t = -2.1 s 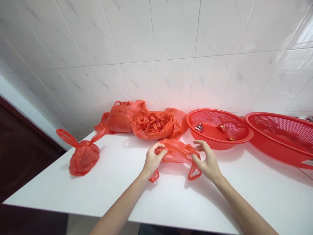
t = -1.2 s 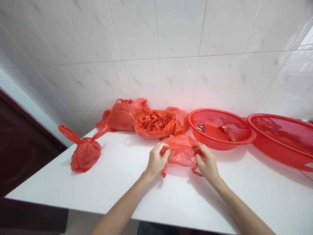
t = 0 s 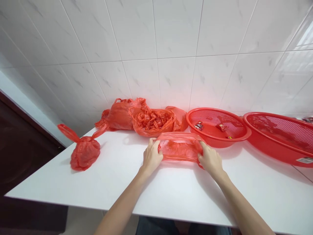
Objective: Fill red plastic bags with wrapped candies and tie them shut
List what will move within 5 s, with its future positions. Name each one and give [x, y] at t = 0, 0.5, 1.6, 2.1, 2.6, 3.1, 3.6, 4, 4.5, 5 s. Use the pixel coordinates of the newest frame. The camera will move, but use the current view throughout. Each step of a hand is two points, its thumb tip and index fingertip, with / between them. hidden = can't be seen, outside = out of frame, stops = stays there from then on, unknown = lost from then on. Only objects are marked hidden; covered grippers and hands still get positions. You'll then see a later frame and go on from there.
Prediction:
thin red plastic bag: [180, 148] [183, 152] [188, 152] [189, 154] [190, 157] [190, 157] [189, 155] [189, 155] [189, 152] [190, 151]
small red plastic colander: [218, 127] [218, 127] [216, 126] [214, 114] [199, 115] [199, 109] [198, 109] [198, 110] [205, 106] [213, 120]
dark red and white wrapped candy: [199, 125] [199, 125] [196, 126] [192, 115] [187, 131] [184, 132] [180, 150] [183, 150] [187, 150] [191, 149]
red and gold wrapped candy: [222, 127] [222, 127] [220, 125] [218, 98] [195, 133] [190, 130] [183, 145] hidden hidden hidden
left hand: [157, 151]/[162, 144] [162, 151]/[168, 144] [164, 157]/[170, 141] [166, 161]/[172, 143] [168, 159]/[175, 142] [167, 158]/[174, 143] [166, 154]/[171, 140] [166, 153]/[171, 138] [166, 154]/[167, 135] [168, 158]/[171, 138]
right hand: [202, 154]/[197, 144] [201, 150]/[196, 146] [214, 138]/[215, 139] [218, 139]/[221, 143] [216, 142]/[220, 148] [216, 144]/[219, 150] [216, 144]/[218, 150] [216, 144]/[218, 148] [219, 137]/[222, 140] [222, 134]/[223, 136]

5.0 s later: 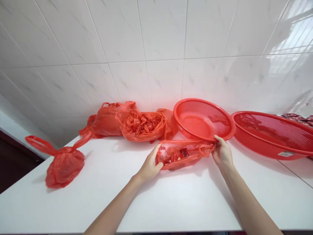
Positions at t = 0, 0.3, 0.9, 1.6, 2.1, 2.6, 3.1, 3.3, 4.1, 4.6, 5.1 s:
thin red plastic bag: [183, 155] [183, 154] [182, 152] [177, 155] [177, 159] [178, 163] [179, 162] [180, 162] [183, 160] [183, 160] [185, 161]
small red plastic colander: [203, 121] [202, 125] [198, 125] stops
dark red and white wrapped candy: [184, 153] [184, 152] [180, 153] [176, 157] [176, 157] [176, 157] [172, 168] [174, 166] [179, 165] stops
left hand: [160, 164]/[163, 142] [162, 165]/[164, 142] [160, 159]/[158, 135] [158, 149]/[158, 136] [161, 162]/[166, 161] [164, 174]/[172, 161] [169, 170]/[173, 164] [168, 166]/[172, 167] [172, 168]/[175, 154] [173, 171]/[175, 153] [173, 172]/[175, 156]
right hand: [213, 135]/[214, 136] [211, 134]/[214, 138] [205, 144]/[205, 140] [198, 144]/[196, 139] [182, 160]/[184, 163] [186, 166]/[181, 162] [180, 170]/[173, 161] [183, 164]/[181, 163] [187, 154]/[186, 157] [183, 162]/[183, 157] [193, 165]/[189, 164]

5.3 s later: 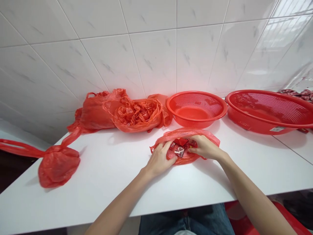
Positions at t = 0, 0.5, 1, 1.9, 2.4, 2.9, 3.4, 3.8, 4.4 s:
dark red and white wrapped candy: [179, 151] [178, 150] [176, 146] [177, 144] [182, 155] stops
left hand: [175, 155]/[176, 142] [178, 151]/[179, 142] [177, 146]/[175, 141] [177, 146]/[175, 141] [166, 145]/[170, 138] [171, 149]/[173, 142] [174, 146]/[175, 145] [175, 143]/[175, 139] [170, 138]/[171, 145]
right hand: [190, 149]/[182, 144] [190, 145]/[180, 142] [184, 146]/[179, 143] [180, 141]/[180, 145] [182, 139]/[178, 139] [183, 146]/[179, 144] [178, 145]/[177, 141] [174, 146]/[173, 137] [177, 145]/[181, 143]

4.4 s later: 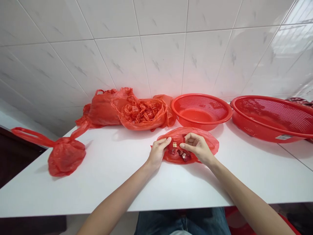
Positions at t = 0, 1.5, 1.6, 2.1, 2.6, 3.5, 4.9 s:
red and gold wrapped candy: [175, 144] [180, 149] [179, 150] [181, 149] [180, 149] [179, 146] [179, 146]
left hand: [173, 138]/[174, 145] [179, 145]/[179, 148] [179, 145]/[176, 151] [180, 146]/[179, 150] [180, 146]/[180, 149] [179, 145]/[178, 150] [178, 147]/[179, 144]
right hand: [180, 145]/[184, 144] [180, 150]/[182, 150] [179, 151]/[183, 152] [181, 144]/[184, 151] [179, 144]/[181, 151] [178, 144]/[183, 154] [180, 144]/[182, 151]

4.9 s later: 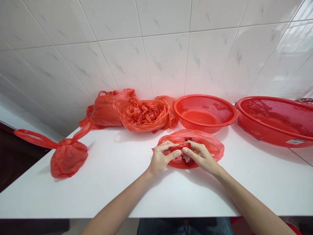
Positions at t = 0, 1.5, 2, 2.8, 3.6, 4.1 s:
thin red plastic bag: [189, 148] [183, 152] [190, 179] [200, 188] [209, 183] [206, 196]
red and gold wrapped candy: [181, 149] [190, 154] hidden hidden hidden hidden
left hand: [181, 151]/[181, 147] [150, 147]/[162, 138] [148, 116]/[155, 104] [205, 165]/[218, 149] [200, 116]/[198, 103] [207, 164]/[257, 171]
right hand: [182, 147]/[185, 155] [211, 158]/[207, 160] [242, 130]/[236, 129] [228, 138]/[227, 141] [229, 160]/[208, 149] [203, 145]/[203, 140]

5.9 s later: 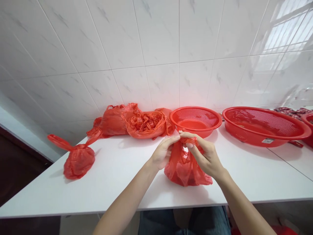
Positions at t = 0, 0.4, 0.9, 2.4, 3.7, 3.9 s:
thin red plastic bag: [187, 164] [180, 163] [172, 164] [52, 167] [39, 174] [39, 174]
open red bag stuffed with crumpled bags: [146, 124] [146, 124] [146, 124] [146, 124] [152, 122] [161, 131]
left hand: [182, 136]/[185, 139] [166, 135]/[165, 138] [154, 139]/[154, 141] [53, 147]/[23, 146] [143, 114]/[144, 118] [157, 121]/[155, 126]
right hand: [187, 144]/[179, 136] [193, 157]/[183, 153] [196, 154]/[190, 163] [186, 166]/[187, 173] [183, 165]/[181, 167] [173, 154]/[167, 142]

